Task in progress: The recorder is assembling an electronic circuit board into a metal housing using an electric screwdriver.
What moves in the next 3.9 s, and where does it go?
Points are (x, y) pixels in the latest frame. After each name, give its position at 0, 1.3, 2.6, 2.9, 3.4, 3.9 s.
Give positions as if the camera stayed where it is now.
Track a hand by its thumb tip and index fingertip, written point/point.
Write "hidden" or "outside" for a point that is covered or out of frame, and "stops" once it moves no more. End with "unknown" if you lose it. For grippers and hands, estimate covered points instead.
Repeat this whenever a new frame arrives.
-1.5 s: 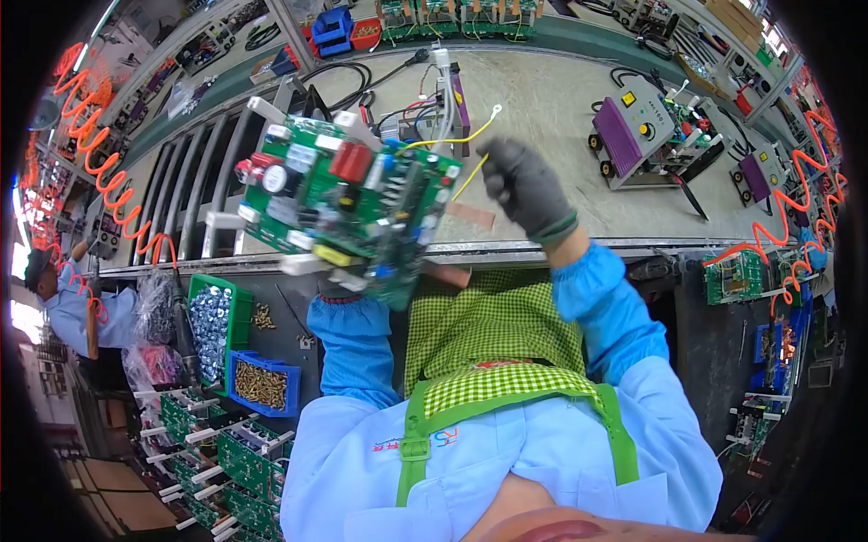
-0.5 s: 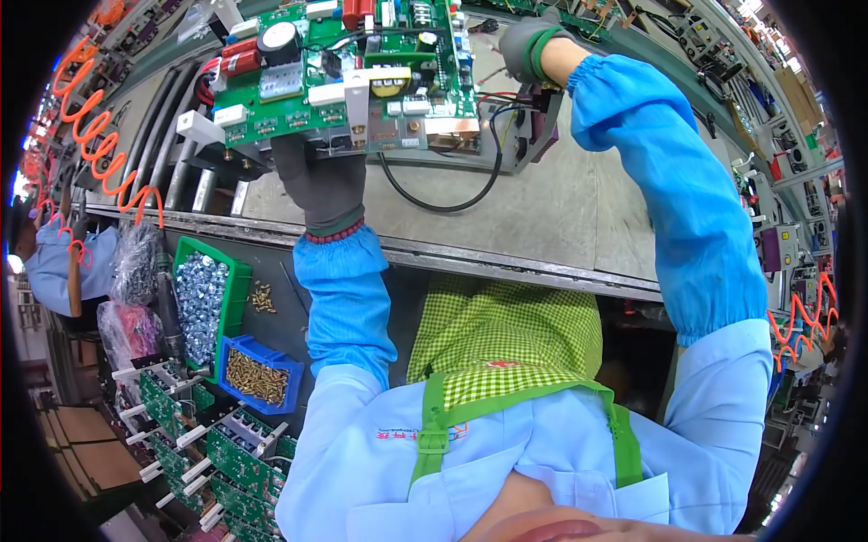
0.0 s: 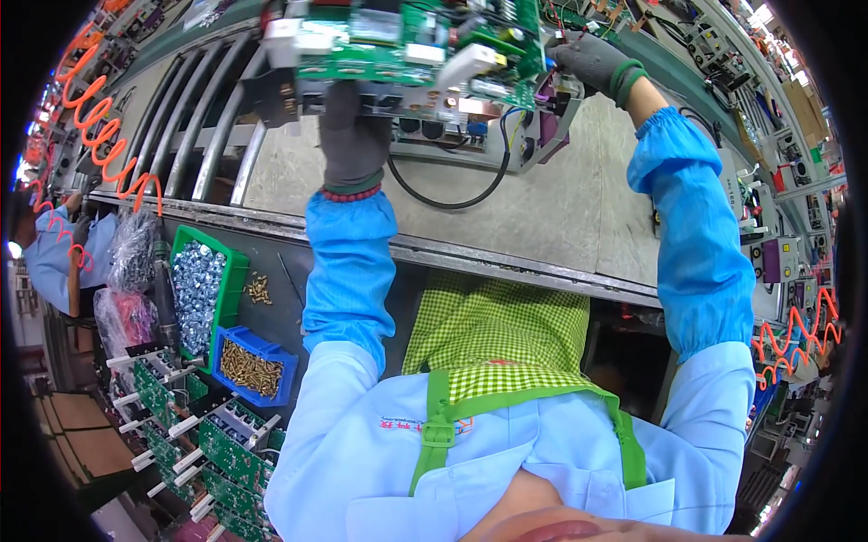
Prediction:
green circuit board assembly: (407, 57) (570, 86) (617, 99) (610, 97) (567, 91) (565, 91)
open metal housing with power cord: (434, 133) (524, 133) (547, 128) (560, 125) (551, 138) (550, 142)
left hand: (330, 96)/(339, 62) (524, 125)/(514, 97) (592, 128)/(589, 104) (583, 119)/(572, 99) (521, 108)/(530, 93) (530, 112)/(537, 103)
right hand: (545, 51)/(552, 62) (627, 94)/(622, 88) (654, 113)/(648, 105) (658, 116)/(650, 106) (653, 107)/(638, 91) (654, 105)/(639, 90)

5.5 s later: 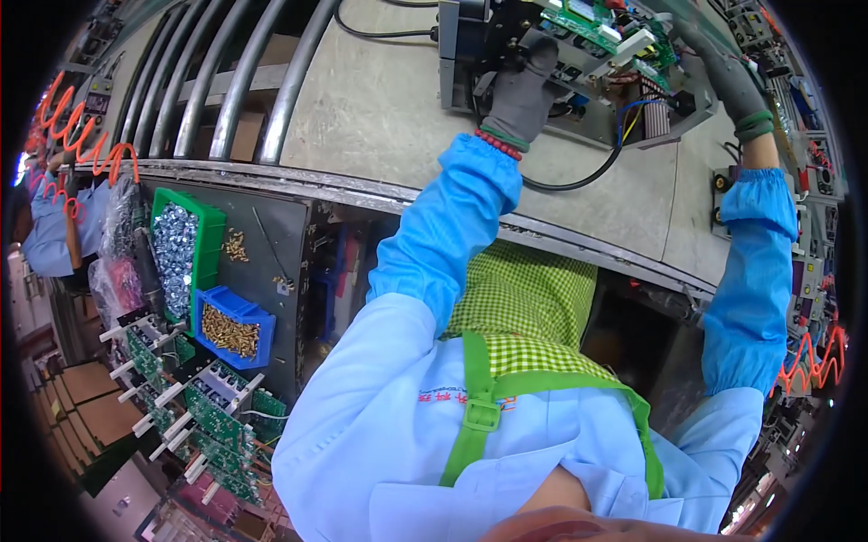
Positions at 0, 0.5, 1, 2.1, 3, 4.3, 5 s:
green circuit board assembly: (597, 38) (575, 32) (580, 23) (569, 36) (557, 43) (577, 45) (577, 45)
open metal housing with power cord: (576, 88) (576, 88) (576, 88) (576, 88) (549, 67) (568, 77) (568, 77)
left hand: (548, 56)/(555, 41) (575, 64)/(561, 42) (586, 107)/(577, 86) (508, 130)/(489, 93) (481, 80)/(432, 24) (141, 229)/(140, 218) (592, 254)/(594, 237)
right hand: (695, 48)/(673, 12) (617, 88)/outside (574, 31)/outside (558, 42)/outside (550, 45)/outside (578, 263)/(576, 204) (616, 191)/(605, 186)

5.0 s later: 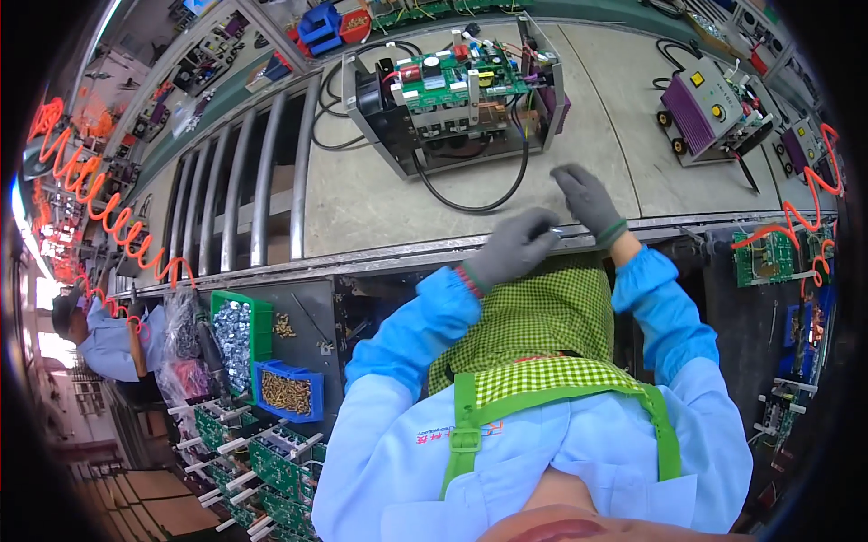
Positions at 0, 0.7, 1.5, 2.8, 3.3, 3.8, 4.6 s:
green circuit board assembly: (454, 84) (454, 84) (454, 84) (454, 84) (454, 84) (454, 84) (438, 114)
open metal housing with power cord: (454, 115) (454, 115) (454, 115) (454, 115) (454, 115) (454, 115) (446, 139)
left hand: (554, 237)/(553, 224) (541, 135)/(539, 134) (557, 127)/(556, 128) (553, 139)/(548, 136) (553, 131)/(550, 126) (537, 159)/(537, 153) (526, 179)/(525, 175)
right hand: (553, 178)/(548, 181) (536, 111)/(538, 105) (543, 114)/(536, 107) (535, 117)/(536, 113) (533, 120)/(535, 115) (587, 108)/(580, 100) (549, 100)/(534, 89)

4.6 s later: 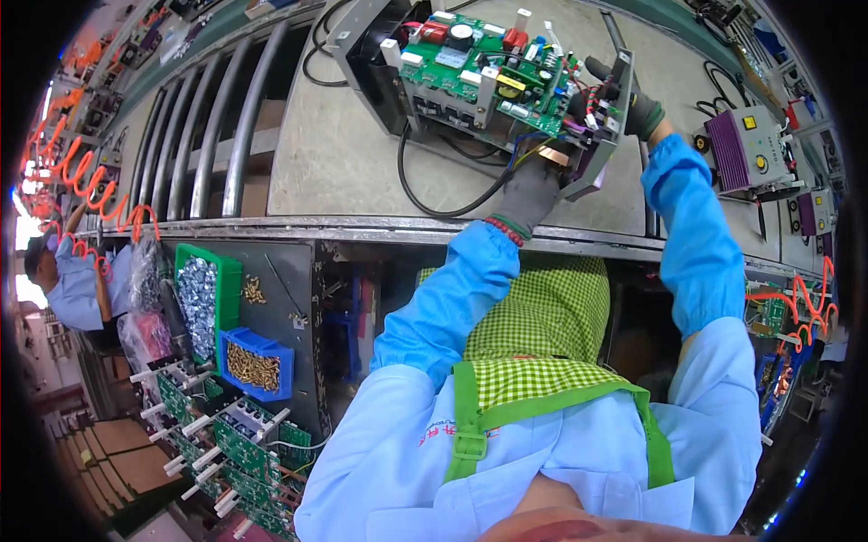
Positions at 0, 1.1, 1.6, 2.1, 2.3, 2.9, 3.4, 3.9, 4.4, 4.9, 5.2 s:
green circuit board assembly: (477, 75) (492, 103) stops
open metal housing with power cord: (481, 106) (518, 128) (522, 129) (529, 129) (526, 130) (533, 132) (533, 131) (530, 131) (528, 126) (532, 114) (530, 116)
left hand: (552, 167)/(549, 161) (582, 156)/(566, 143) (583, 155)/(568, 145) (582, 157)/(575, 145) (580, 159)/(575, 149) (581, 163)/(574, 153) (591, 154)/(578, 151) (585, 156)/(576, 152) (581, 154)/(575, 147) (590, 154)/(584, 146) (589, 152)/(580, 144)
right hand: (597, 90)/(581, 73) (616, 84)/(609, 75) (620, 84)/(612, 78) (625, 90)/(617, 86) (627, 90)/(619, 86) (630, 91)/(622, 89) (629, 92)/(620, 91) (629, 91)/(619, 92) (629, 89)/(617, 91) (629, 85)/(616, 87) (631, 82)/(617, 84)

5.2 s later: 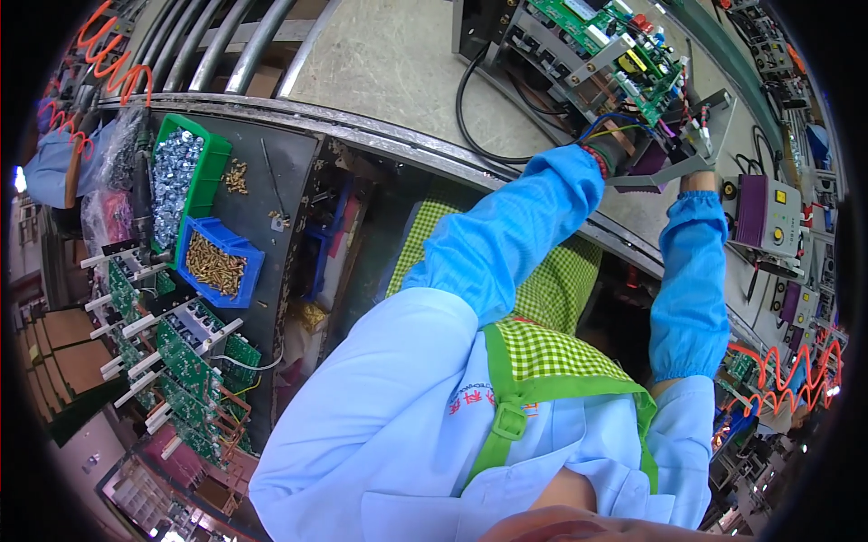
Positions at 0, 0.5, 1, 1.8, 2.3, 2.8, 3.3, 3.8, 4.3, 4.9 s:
open metal housing with power cord: (586, 92) (610, 60) stops
gray straight power screwdriver: hidden hidden hidden (675, 293) (599, 273) (567, 262) (559, 252) (550, 230) (558, 209) (550, 208)
small brass screw: hidden hidden hidden hidden hidden (535, 87) (532, 107) hidden hidden hidden
left hand: (627, 149)/(620, 138) (608, 168)/(608, 151) (205, 195)/(195, 189) (195, 259)/(190, 255) (182, 257)/(185, 254) (508, 88)/(516, 89) (527, 84)/(534, 103) (541, 98)/(530, 108) (532, 91)/(513, 99) (514, 51)/(556, 49)
right hand: (691, 108)/(676, 102) (632, 150)/(655, 138) (661, 137)/(680, 119) (695, 322)/(709, 295) (593, 345)/(578, 300) (552, 327)/(541, 295) (539, 311)/(534, 291) (528, 262)/(522, 257) (535, 233)/(527, 244) (526, 221)/(514, 228)

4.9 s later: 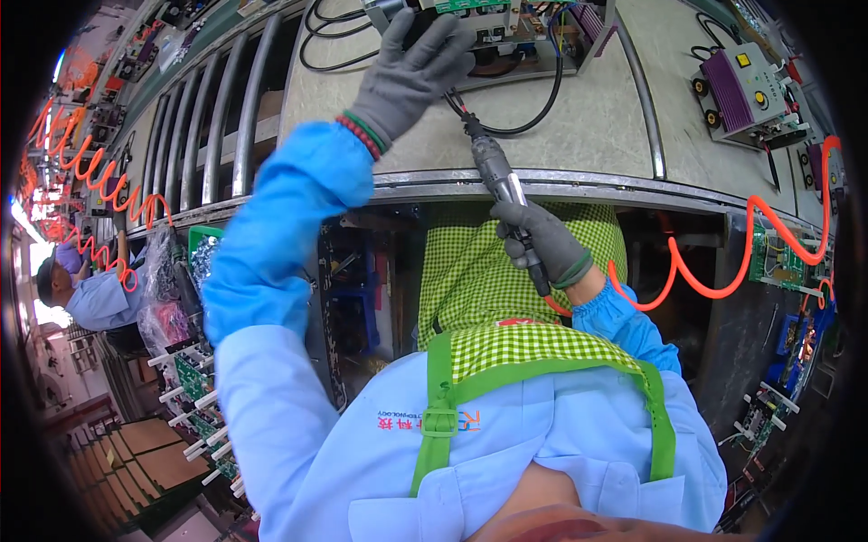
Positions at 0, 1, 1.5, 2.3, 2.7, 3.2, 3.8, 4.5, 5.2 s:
gray straight power screwdriver: (503, 187) (480, 186) (659, 139) (697, 141) stops
black pneumatic ratchet wrench: (187, 291) (187, 291) (187, 291) (256, 91) (513, 161) (563, 155) (562, 141) (566, 132) (571, 130)
left hand: (429, 72)/(459, 52) (440, 76)/(476, 57) (195, 306)/(192, 301) (260, 193)/(263, 152) (565, 176)/(561, 136) (583, 158)/(587, 150) (590, 141)/(582, 132) (593, 134)/(581, 132) (592, 133)/(582, 132)
right hand: (501, 209)/(499, 221) (495, 200)/(482, 212) (692, 162)/(685, 141) (454, 173)/(437, 35) (546, 168)/(538, 127) (597, 46)/(614, 23) (569, 39)/(586, 28) (570, 39)/(578, 29) (577, 38)/(582, 25)

